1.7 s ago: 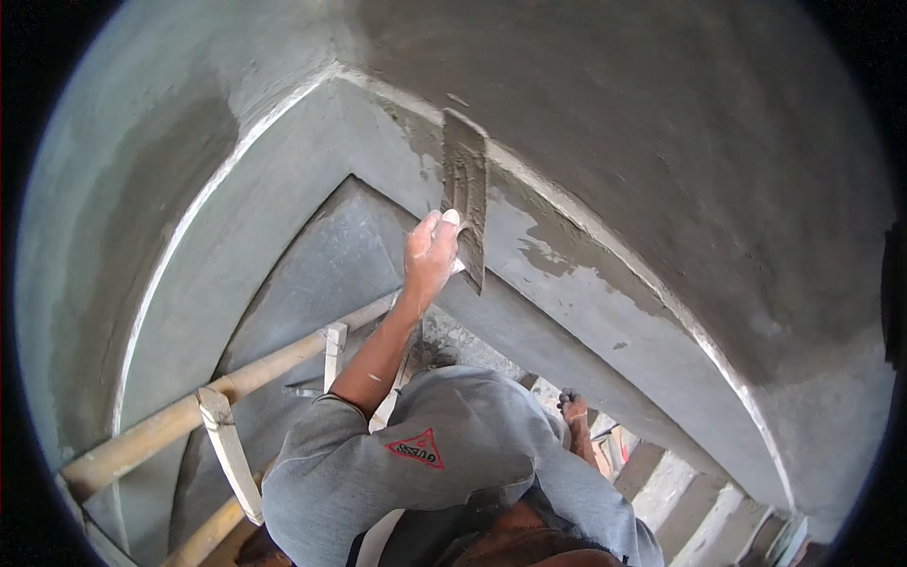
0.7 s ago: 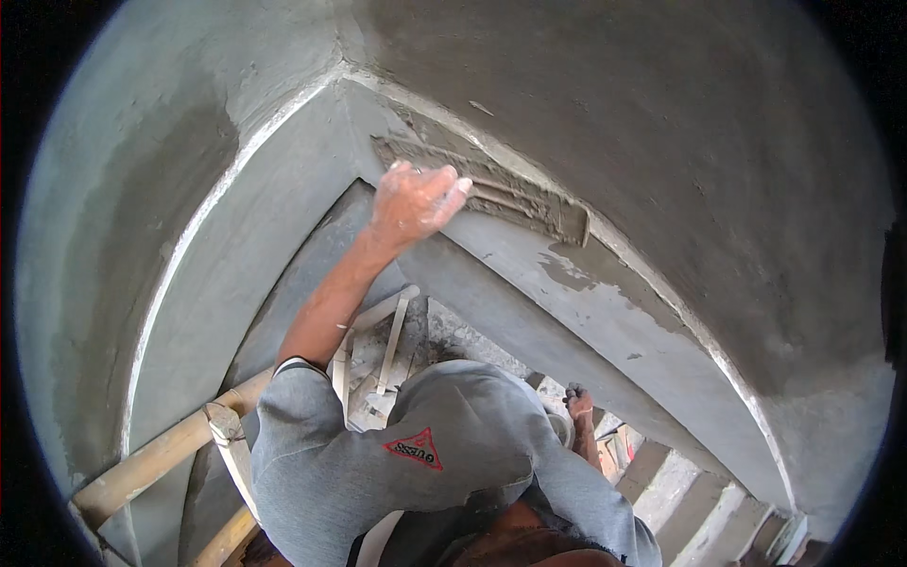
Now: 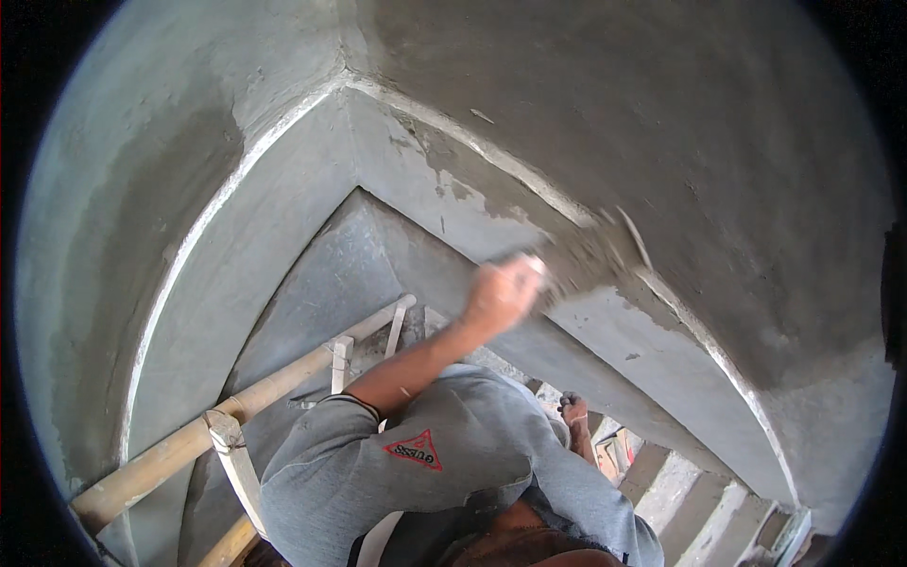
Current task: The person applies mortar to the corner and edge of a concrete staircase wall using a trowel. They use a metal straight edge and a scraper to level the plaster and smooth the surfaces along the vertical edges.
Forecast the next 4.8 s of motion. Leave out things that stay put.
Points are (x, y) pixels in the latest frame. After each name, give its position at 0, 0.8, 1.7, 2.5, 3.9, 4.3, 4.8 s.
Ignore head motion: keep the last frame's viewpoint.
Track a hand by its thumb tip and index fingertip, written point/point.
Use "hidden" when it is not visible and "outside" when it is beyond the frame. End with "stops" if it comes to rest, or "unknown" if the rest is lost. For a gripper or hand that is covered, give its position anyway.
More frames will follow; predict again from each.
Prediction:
mortar-covered rectangular metal trowel: (578, 264) (507, 225) (421, 191) (471, 157) (575, 263) (529, 269) (491, 204)
left hand: (536, 274)/(528, 278) (480, 223)/(467, 225) (410, 194)/(418, 220) (436, 170)/(428, 179) (536, 269)/(530, 285) (485, 259)/(471, 261) (464, 200)/(449, 207)

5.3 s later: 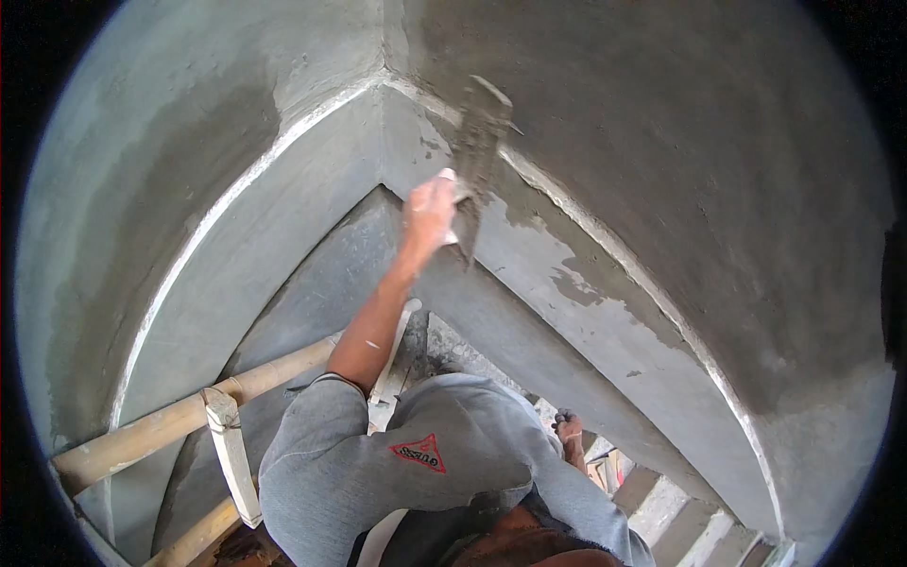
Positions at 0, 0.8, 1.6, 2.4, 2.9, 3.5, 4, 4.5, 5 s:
mortar-covered rectangular metal trowel: (475, 167) (435, 183) (653, 381) (473, 271) (594, 401) (612, 403) (620, 401) (597, 394) (610, 383)
left hand: (451, 184)/(454, 208) (413, 177)/(415, 205) (636, 372)/(619, 384) (462, 246)/(458, 273) (583, 389)/(573, 407) (605, 393)/(592, 414) (617, 393)/(607, 407) (592, 416)/(599, 420) (550, 447)/(559, 422)
right hand: (559, 413)/(558, 411) (553, 429)/(551, 423) (576, 442)/(574, 437) (577, 457)/(573, 456) (570, 453)/(568, 449) (571, 457)/(568, 454) (575, 445)/(573, 444) (592, 449)/(611, 425) (604, 416)/(613, 406)

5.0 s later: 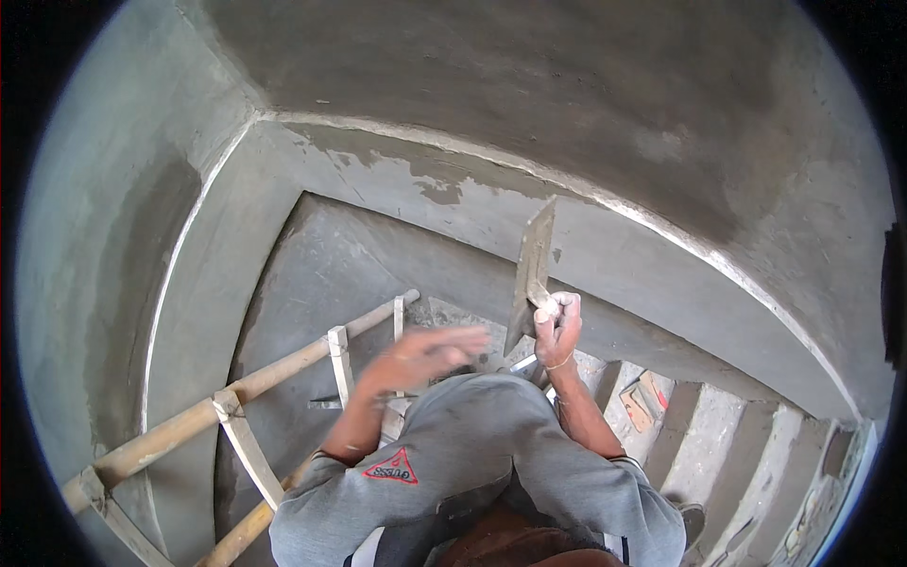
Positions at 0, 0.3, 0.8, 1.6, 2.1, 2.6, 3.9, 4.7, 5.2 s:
mortar-covered rectangular metal trowel: (531, 274) (545, 263) (540, 271) (482, 235) (492, 243) (398, 215) (450, 219) (484, 211) (500, 197)
left hand: (455, 346)/(471, 322) (197, 273)/(202, 256) (125, 290)/(117, 283) (135, 294)/(129, 286) (138, 293)/(132, 285) stops
right hand: (537, 309)/(551, 299) (547, 285)/(542, 289) (541, 276)/(540, 281) (473, 247)/(482, 254) (488, 251)/(490, 262) (410, 236)/(431, 243) (456, 251)/(472, 254) (468, 241)/(482, 245) (465, 232)/(470, 232)

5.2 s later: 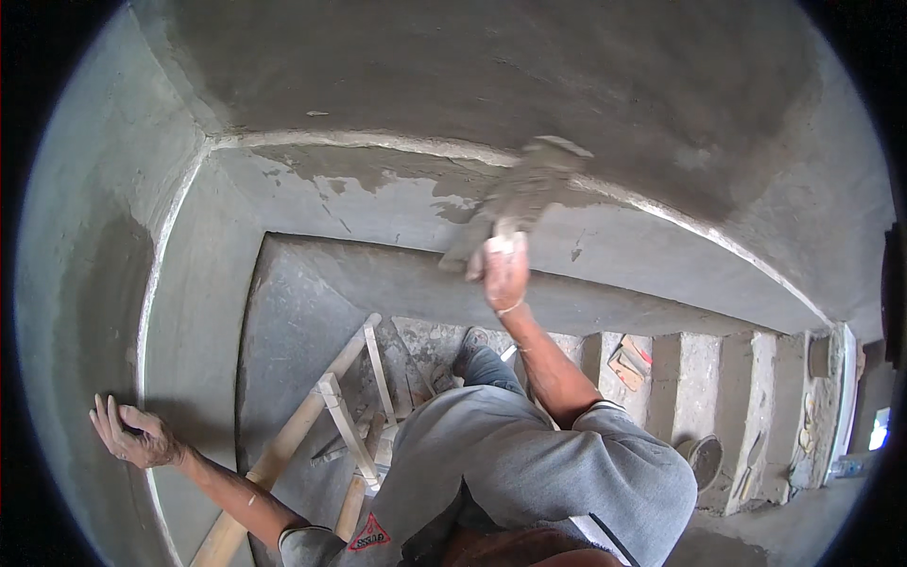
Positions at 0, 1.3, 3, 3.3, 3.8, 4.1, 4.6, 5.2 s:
mortar-covered rectangular metal trowel: (517, 207) (542, 238) (372, 210) (444, 189) (479, 200) (528, 241) (402, 196) (451, 283)
left hand: (115, 407)/(107, 396) (116, 411)/(108, 400) (114, 406)/(105, 396) (116, 411)/(106, 399) (115, 407)/(106, 395) (115, 408)/(106, 396) (115, 408)/(105, 396) (251, 378)/(248, 366)
right hand: (489, 248)/(489, 247) (523, 263)/(519, 258) (391, 245)/(403, 243) (425, 234)/(442, 233) (448, 246)/(470, 241) (509, 263)/(513, 264) (385, 244)/(408, 237) (457, 330)/(467, 319)

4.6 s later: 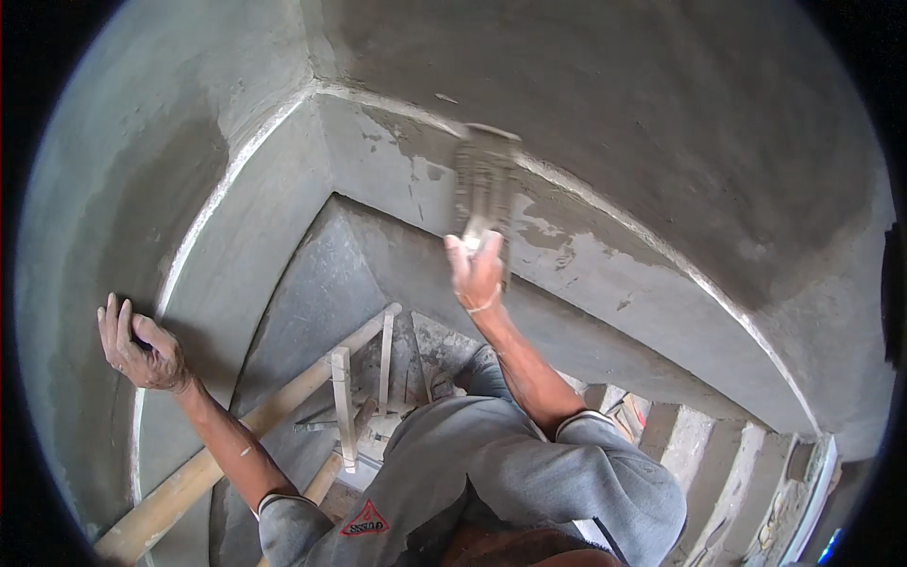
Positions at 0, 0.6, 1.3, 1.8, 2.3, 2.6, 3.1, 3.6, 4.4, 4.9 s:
mortar-covered rectangular metal trowel: (483, 204) (503, 299) (429, 262) (369, 212) (371, 234) (411, 285) (457, 325) (411, 234) (461, 213) (541, 271)
left hand: (127, 319)/(121, 303) (288, 334)/(289, 321) (413, 281)/(426, 282) (350, 213)/(363, 227) (351, 235)/(365, 259) (382, 261)/(381, 283) (441, 313)/(431, 328) (389, 232)/(413, 244) (446, 226)/(453, 237) (545, 287)/(531, 291)
right hand: (454, 244)/(476, 243) (496, 344)/(508, 337) (703, 336)/(704, 324) (766, 330)/(769, 320) (767, 338)/(770, 328) stops

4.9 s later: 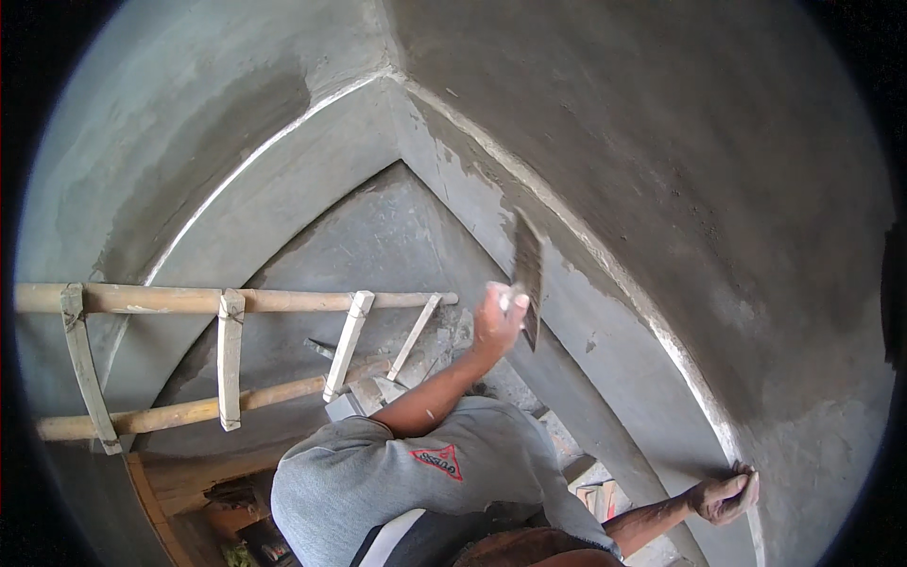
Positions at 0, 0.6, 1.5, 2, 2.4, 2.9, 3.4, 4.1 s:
mortar-covered rectangular metal trowel: (527, 279) (455, 185) (523, 243) (441, 196) (518, 254) (510, 251) (495, 243) (492, 233)
left hand: (523, 295)/(512, 294) (458, 192)/(443, 204) (519, 265)/(498, 263) (439, 201)/(430, 213) (513, 268)/(499, 272) (510, 261)/(500, 269) (497, 256)/(490, 267) (488, 244)/(481, 256)

